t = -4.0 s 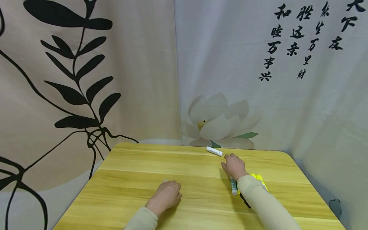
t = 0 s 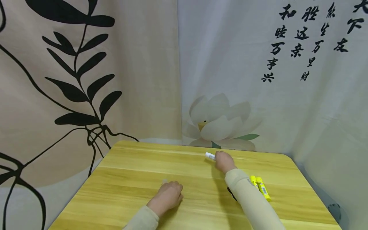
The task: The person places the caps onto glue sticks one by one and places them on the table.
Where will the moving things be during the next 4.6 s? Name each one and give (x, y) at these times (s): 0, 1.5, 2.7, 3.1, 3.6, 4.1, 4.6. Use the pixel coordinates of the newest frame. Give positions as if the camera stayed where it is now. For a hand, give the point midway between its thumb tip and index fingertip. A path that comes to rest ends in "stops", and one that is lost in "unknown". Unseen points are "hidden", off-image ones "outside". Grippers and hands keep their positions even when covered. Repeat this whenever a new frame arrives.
white glue stick: (213, 157) (210, 169) (206, 178) (205, 180) (205, 182) stops
small translucent glue stick cap: (164, 182) hidden hidden hidden hidden hidden (184, 177)
left hand: (177, 196) (170, 182) (165, 185) (166, 184) (174, 181) (180, 178) (184, 176)
right hand: (215, 161) (214, 174) (210, 182) (209, 184) stops

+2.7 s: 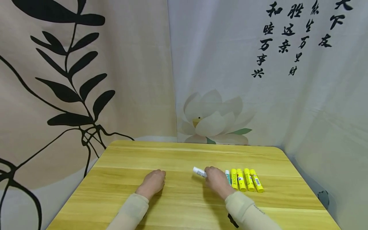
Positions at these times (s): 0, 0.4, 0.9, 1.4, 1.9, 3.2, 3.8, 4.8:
white glue stick: (201, 172) (200, 175) (200, 177) (200, 177) (198, 177) (194, 177) (193, 176) (201, 175)
left hand: (161, 181) (162, 181) (170, 177) (176, 174) (179, 172) (185, 173) (186, 169) (179, 179)
right hand: (205, 177) (204, 179) (204, 181) (203, 182) (202, 181) (195, 179) (191, 179) (201, 181)

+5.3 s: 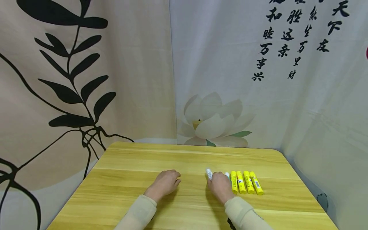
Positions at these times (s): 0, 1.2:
white glue stick: (210, 174) (221, 172)

